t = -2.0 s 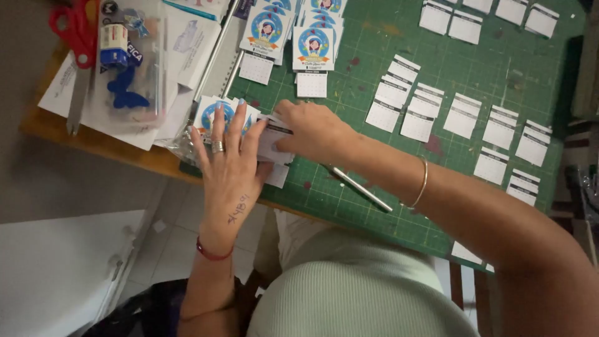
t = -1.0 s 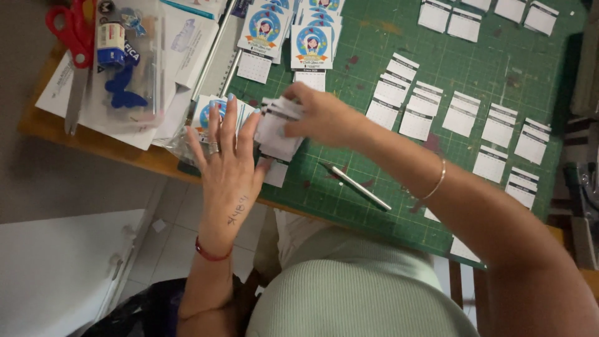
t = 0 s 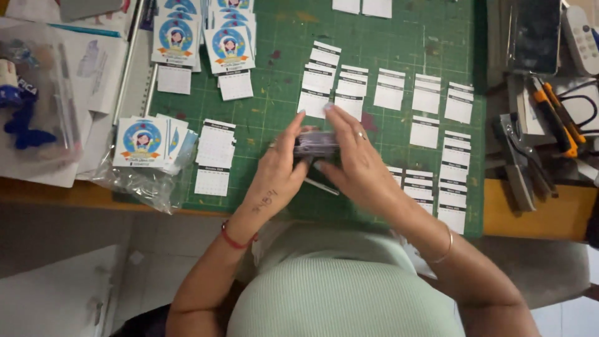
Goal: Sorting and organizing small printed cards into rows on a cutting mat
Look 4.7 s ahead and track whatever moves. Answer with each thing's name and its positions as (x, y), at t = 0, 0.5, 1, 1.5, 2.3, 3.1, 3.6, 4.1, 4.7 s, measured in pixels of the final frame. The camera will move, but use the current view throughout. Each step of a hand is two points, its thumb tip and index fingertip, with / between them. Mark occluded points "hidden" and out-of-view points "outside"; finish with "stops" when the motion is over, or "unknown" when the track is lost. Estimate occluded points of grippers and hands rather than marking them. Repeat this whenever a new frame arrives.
stack of small calendar cards: (316, 143) (317, 145) (320, 149) (330, 162) (339, 179) (344, 179) (342, 190) (342, 186) (341, 181)
small calendar card: hidden hidden hidden hidden (344, 180) (353, 181) (359, 171) (392, 177) (386, 194)
left hand: (306, 162)/(304, 113) (307, 171)/(302, 109) (311, 171)/(311, 117) (334, 184)/(324, 127) (341, 191)/(346, 159) (351, 193)/(351, 155) (353, 198)/(352, 165) (351, 193)/(351, 160) (353, 194)/(349, 155)
right hand: (320, 167)/(323, 110) (302, 169)/(310, 123) (317, 180)/(336, 128) (342, 177)/(337, 146) (356, 183)/(357, 157) (357, 181)/(367, 163) (368, 175)/(368, 172) (406, 172)/(400, 166) (397, 187)/(392, 181)

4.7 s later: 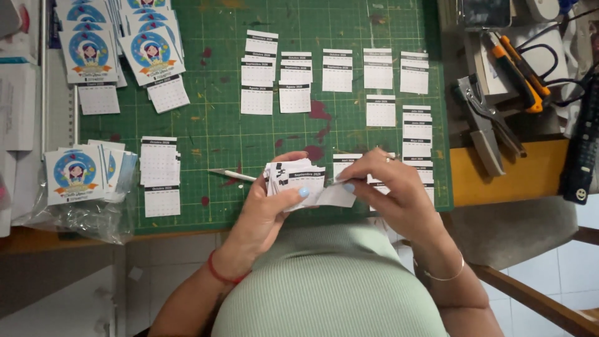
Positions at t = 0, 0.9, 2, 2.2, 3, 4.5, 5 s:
stack of small calendar cards: (295, 183) (300, 184) (290, 190) (287, 203) (322, 238) (355, 236) (410, 238)
small calendar card: (337, 194) (335, 188) (337, 188) (333, 177) hidden (387, 245) (459, 183)
left hand: (307, 195)/(301, 153) (314, 195)/(305, 157) (309, 204)/(304, 158) (308, 224)/(312, 188) (325, 265)/(339, 209) (361, 254)/(368, 217) (401, 249)/(431, 231)
right hand: (348, 183)/(340, 179) (338, 185)/(332, 179) (354, 185)/(352, 180) (353, 170)/(349, 162) (341, 234)/(330, 221) (399, 249)/(394, 241) (480, 181)/(478, 172)

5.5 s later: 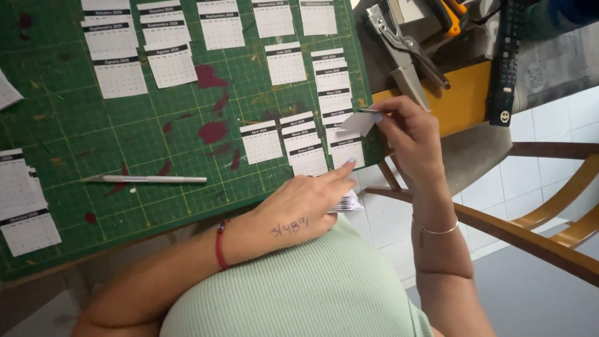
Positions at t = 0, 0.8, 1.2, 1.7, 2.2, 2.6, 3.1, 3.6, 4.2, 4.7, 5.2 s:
stack of small calendar cards: (344, 201) (346, 204) (345, 205) (354, 199) (343, 204) (341, 205) (341, 205) (341, 204) (337, 211) (292, 181) (286, 197)
silver craft knife: (146, 179) (146, 179) (146, 179) (141, 173) (432, 127) (434, 151) (395, 142) (394, 139) (408, 155) (393, 153) (332, 163)
small calendar card: (359, 123) (344, 134) stops
left hand: (332, 215)/(353, 196) (325, 214)/(348, 194) (328, 214)/(350, 193) (318, 194)/(322, 190) (318, 214)/(350, 186) (316, 211)/(339, 189) (318, 213)/(341, 189) (318, 212)/(339, 191) (311, 222)/(343, 189) (302, 197)/(310, 158) (301, 216)/(302, 173)
right hand: (380, 117)/(374, 108) (361, 132)/(351, 120) (365, 132)/(354, 115) (170, 171)/(165, 161) (447, 148)/(420, 128) (442, 156)/(428, 154) (409, 148)/(395, 149) (405, 148)/(393, 146) (418, 166)/(405, 162) (379, 172)/(369, 172) (328, 200)/(326, 200)

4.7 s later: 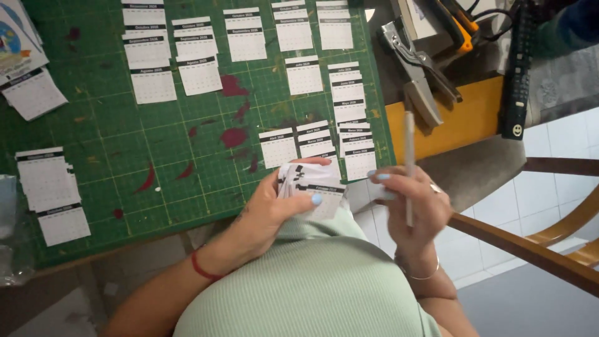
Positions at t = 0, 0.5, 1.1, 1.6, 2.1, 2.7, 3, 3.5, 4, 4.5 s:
stack of small calendar cards: (309, 187) (302, 203) (314, 227) stops
silver craft knife: (409, 164) (347, 171) (369, 110) (350, 104) (344, 110) (321, 121) (334, 115) (352, 165) (347, 167) (347, 157)
small calendar card: (320, 201) (324, 210) (341, 145) (327, 140) (327, 146) (317, 151) stops
left hand: (319, 203)/(327, 166) (317, 222)/(318, 180) (293, 239)/(323, 204) (284, 224)/(314, 204) (288, 220)/(317, 202) (288, 222)/(315, 203) stops
right hand: (394, 182)/(384, 181) (343, 207)/(342, 207) (364, 133)/(354, 133) (351, 130)/(340, 127) (349, 137)/(334, 129) (337, 144)/(321, 143) (348, 138)/(330, 129) (358, 172)/(350, 164) (354, 173)/(345, 166) (353, 165)/(345, 157)

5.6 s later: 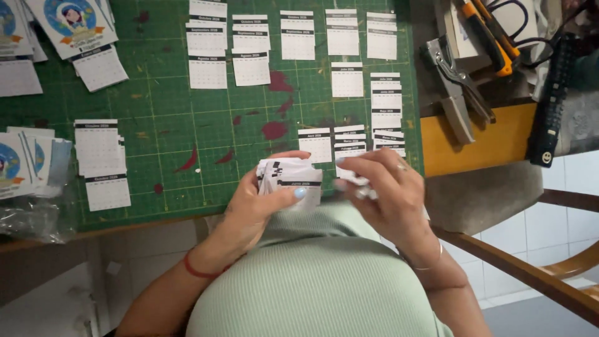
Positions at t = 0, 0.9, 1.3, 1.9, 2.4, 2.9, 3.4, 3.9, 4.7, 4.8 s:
stack of small calendar cards: (288, 181) (292, 187) (293, 187) (270, 178) (263, 177) (269, 171) (274, 176) (260, 176) (253, 171) (253, 171)
silver craft knife: (363, 190) (347, 207) (353, 213) (404, 100) (361, 77) (359, 75) (322, 184) (378, 80) (311, 96) (311, 96)
small calendar card: (301, 193) (310, 197) (314, 195) (378, 111) (350, 97) stops
small calendar card: hidden hidden hidden (292, 180) (282, 177) (287, 169) (291, 178) (329, 82) (304, 103) (304, 103)
small calendar card: hidden hidden hidden hidden hidden hidden hidden (263, 179) (247, 172) (248, 173)
left hand: (307, 195)/(302, 152) (314, 208)/(310, 164) (312, 204)/(307, 161) (283, 190)/(279, 156) (280, 188)/(271, 148) (285, 176)/(276, 137) (292, 191)/(285, 150) (273, 185)/(269, 151) (269, 176)/(259, 139) (268, 176)/(259, 140)
right hand: (341, 179)/(339, 163) (331, 193)/(330, 192) (348, 190)/(330, 181) (401, 94)/(389, 89) (364, 81)/(360, 73) (359, 79)/(356, 65) (307, 168)/(307, 168) (363, 68)/(344, 65) (319, 91)/(313, 76) (318, 93)/(312, 72)

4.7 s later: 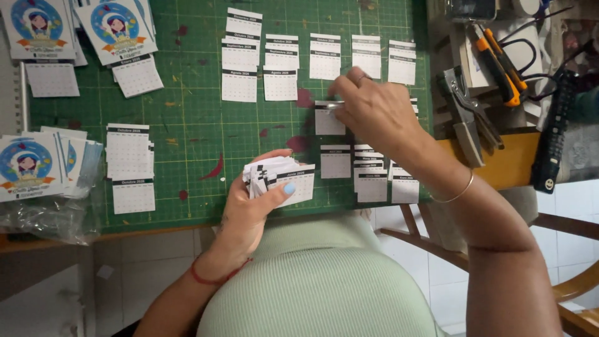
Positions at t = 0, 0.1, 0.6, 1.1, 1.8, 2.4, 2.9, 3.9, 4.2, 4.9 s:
stack of small calendar cards: (279, 182) (279, 182) (280, 179) (256, 182) (223, 181) (236, 175) (240, 175) (192, 173) (195, 173) (189, 170)
silver craft knife: (334, 112) (335, 113) (325, 177) (343, 121) (295, 110) (294, 131) (280, 151) (251, 110) (251, 110) (257, 136)
small calendar card: (296, 184) (297, 185) (298, 185) (306, 124) (265, 126) (228, 137) (228, 137) (228, 137) hidden hidden
small calendar card: hidden hidden hidden (270, 189) (235, 184) (247, 177) (254, 175) (238, 122) (237, 123) (221, 118)
small calendar card: hidden hidden hidden hidden hidden hidden hidden (206, 174) (210, 173) (226, 160)
left hand: (296, 187)/(286, 151) (294, 187)/(286, 152) (299, 187)/(288, 149) (276, 187)/(262, 148) (226, 183)/(223, 149) (239, 176)/(237, 143) (246, 185)/(240, 143) (199, 184)/(186, 144) (204, 181)/(192, 142) (213, 178)/(196, 144)
right hand: (343, 109)/(338, 95) (341, 111)/(337, 91) (311, 176)/(312, 163) (336, 116)/(335, 118) (299, 113)/(300, 110) (282, 124)/(279, 116) (272, 159)/(267, 149) (257, 114)/(261, 112) (255, 116)/(255, 94) (241, 133)/(235, 134)

